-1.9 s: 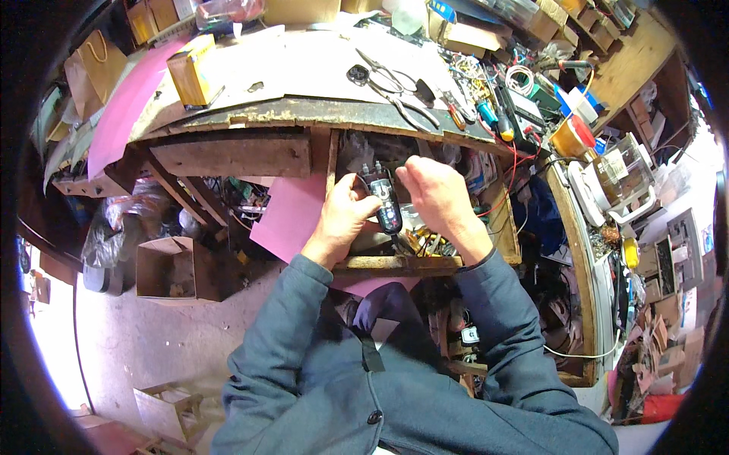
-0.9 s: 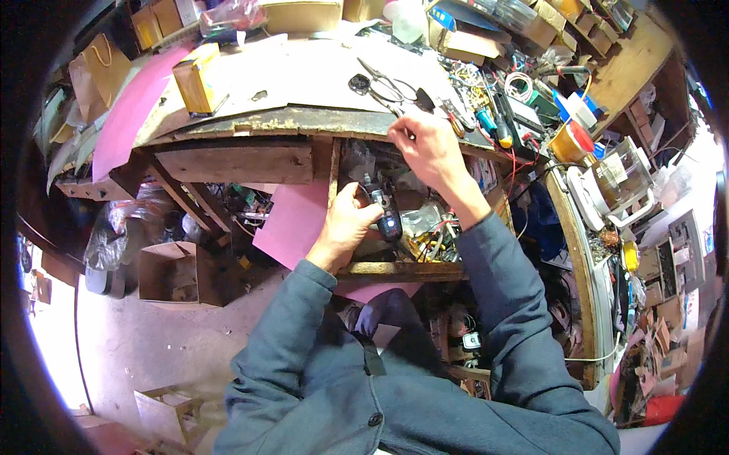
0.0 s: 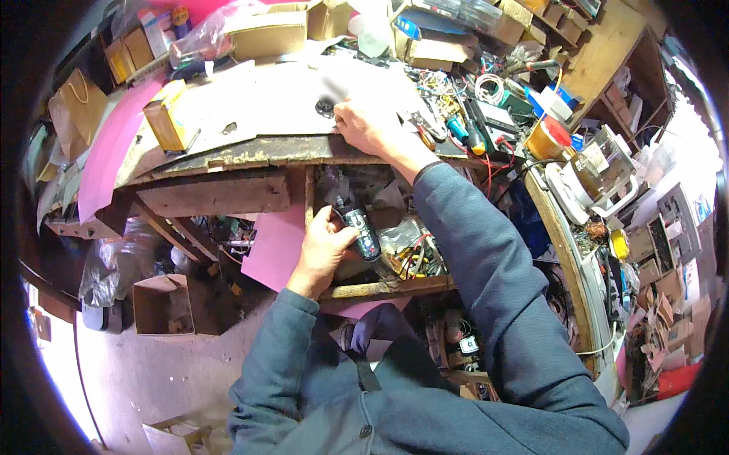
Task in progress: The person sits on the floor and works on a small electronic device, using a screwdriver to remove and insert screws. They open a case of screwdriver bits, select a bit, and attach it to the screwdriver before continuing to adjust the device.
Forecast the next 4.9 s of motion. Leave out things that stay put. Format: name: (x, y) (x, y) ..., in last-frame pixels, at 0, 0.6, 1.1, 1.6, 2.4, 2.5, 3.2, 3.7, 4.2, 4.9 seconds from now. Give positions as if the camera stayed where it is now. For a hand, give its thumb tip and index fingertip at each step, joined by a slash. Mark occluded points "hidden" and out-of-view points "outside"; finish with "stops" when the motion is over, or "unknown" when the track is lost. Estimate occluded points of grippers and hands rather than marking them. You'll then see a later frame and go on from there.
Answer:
screwdriver with wooden handle and red collar: hidden hidden hidden hidden hidden hidden hidden hidden (392, 253) (402, 205)
right hand: (340, 121)/(345, 121) (349, 120)/(349, 118) (363, 205)/(365, 199) (367, 223)/(364, 214) (361, 223)/(362, 218) (362, 223)/(363, 217) (399, 185)/(408, 180) (445, 224)/(445, 220) (402, 255)/(404, 250) (410, 216)/(412, 209)

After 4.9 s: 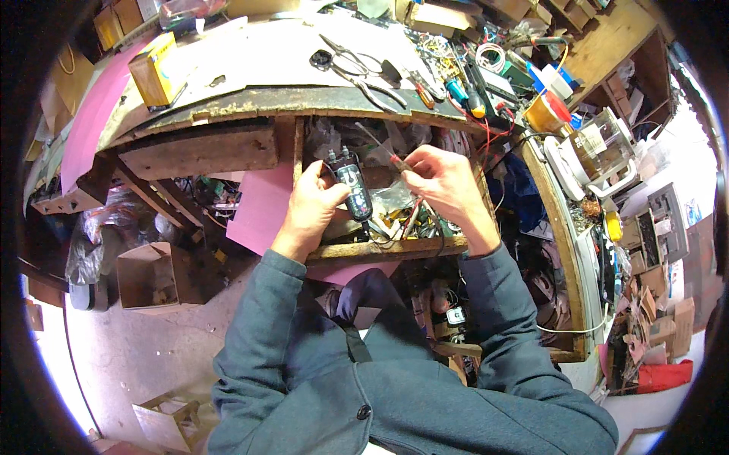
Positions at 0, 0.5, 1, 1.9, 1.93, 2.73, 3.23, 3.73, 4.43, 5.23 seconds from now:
screwdriver with wooden handle and red collar: (398, 163) (394, 164) (392, 158) (388, 148) (390, 148) (378, 139) (378, 137) (381, 144) (380, 146) (372, 156)
right hand: (405, 175)/(408, 168) (398, 167)/(401, 147) (396, 158)/(397, 140) (365, 149)/(375, 101) (369, 146)/(377, 99) (364, 142)/(375, 86) (377, 139)/(381, 87) (366, 148)/(380, 99) (376, 150)/(383, 104) (365, 158)/(372, 114)

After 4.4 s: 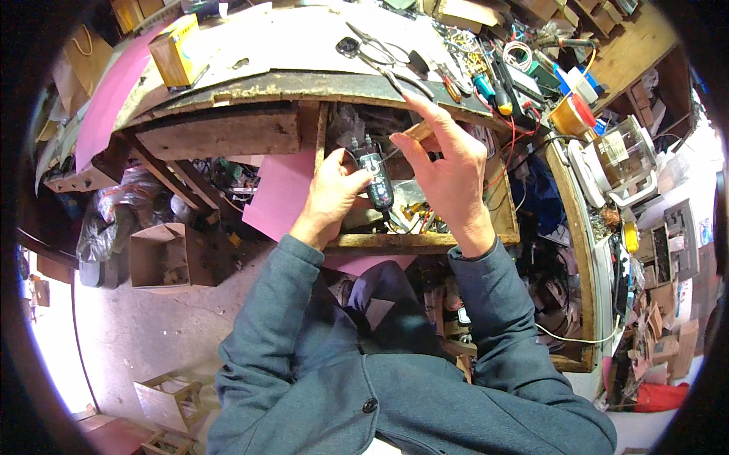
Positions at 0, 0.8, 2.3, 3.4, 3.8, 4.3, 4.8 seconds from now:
screwdriver with wooden handle and red collar: (406, 136) (397, 146) (397, 135) (401, 89) hidden hidden hidden
right hand: (401, 141)/(410, 94) (390, 148)/(399, 103) (376, 146)/(386, 84) (391, 91)/(386, 72) (359, 64)/(362, 65) (365, 64)/(369, 65) (402, 132)/(408, 128)

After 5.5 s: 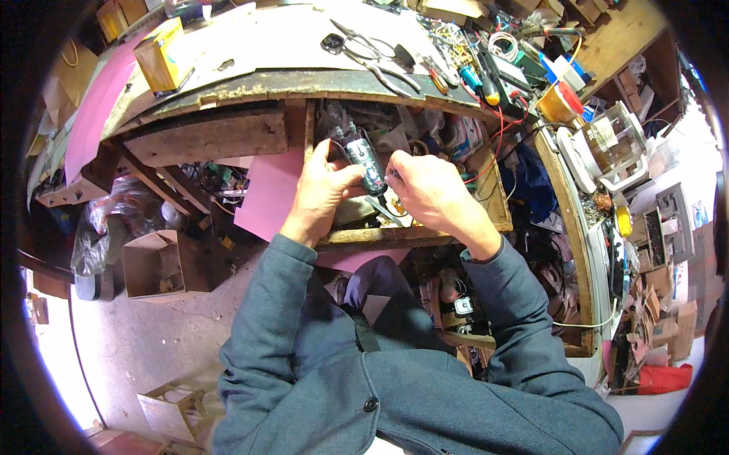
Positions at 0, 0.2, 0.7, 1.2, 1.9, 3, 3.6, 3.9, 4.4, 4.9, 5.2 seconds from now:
right hand: (389, 177)/(398, 174) (388, 177)/(396, 172) (389, 177)/(397, 173) (383, 172)/(399, 173) (344, 61)/(348, 60) (383, 175)/(389, 168) (381, 171)/(383, 168) (380, 173)/(384, 169) (373, 178)/(376, 170) (390, 162)/(395, 157) (413, 129)/(411, 132)

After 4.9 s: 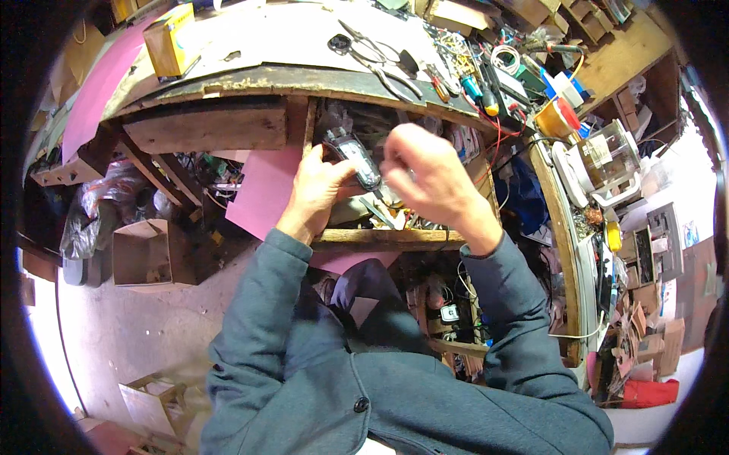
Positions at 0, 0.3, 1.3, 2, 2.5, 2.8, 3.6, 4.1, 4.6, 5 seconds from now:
screwdriver with wooden handle and red collar: hidden (410, 152) (413, 158) (417, 161) (408, 163) stops
right hand: (388, 164)/(394, 159) (414, 133)/(411, 136) (409, 144)/(412, 123) (400, 155)/(413, 108) (401, 155)/(416, 105) (404, 157)/(417, 104) (394, 165)/(409, 108) (399, 161)/(408, 109) (388, 168)/(407, 111) (397, 167)/(415, 116)

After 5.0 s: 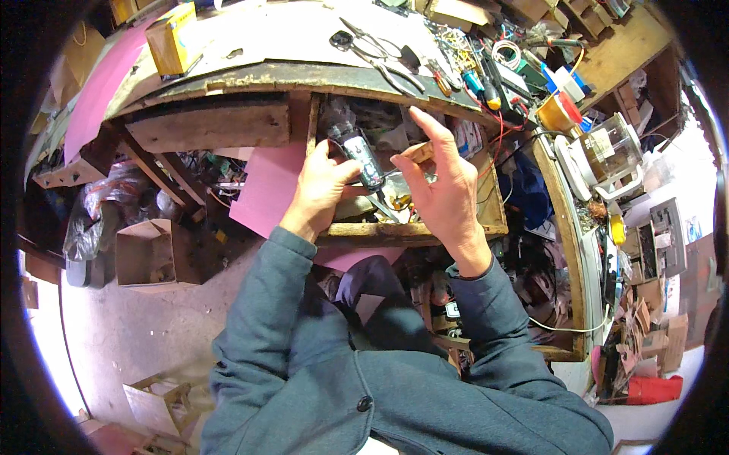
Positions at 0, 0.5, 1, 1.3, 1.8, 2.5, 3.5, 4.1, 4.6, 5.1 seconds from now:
screwdriver with wooden handle and red collar: (410, 157) (407, 162) (400, 163) (398, 163) (394, 160) hidden (401, 172) (460, 169) (408, 201) hidden
right hand: (400, 161)/(417, 110) (395, 162)/(416, 114) (390, 170)/(389, 116) (386, 166)/(391, 110) (387, 162)/(390, 108) (400, 175)/(387, 157) (396, 165)/(398, 153) (464, 166)/(461, 161) (415, 195)/(408, 187) (405, 196)/(402, 192)

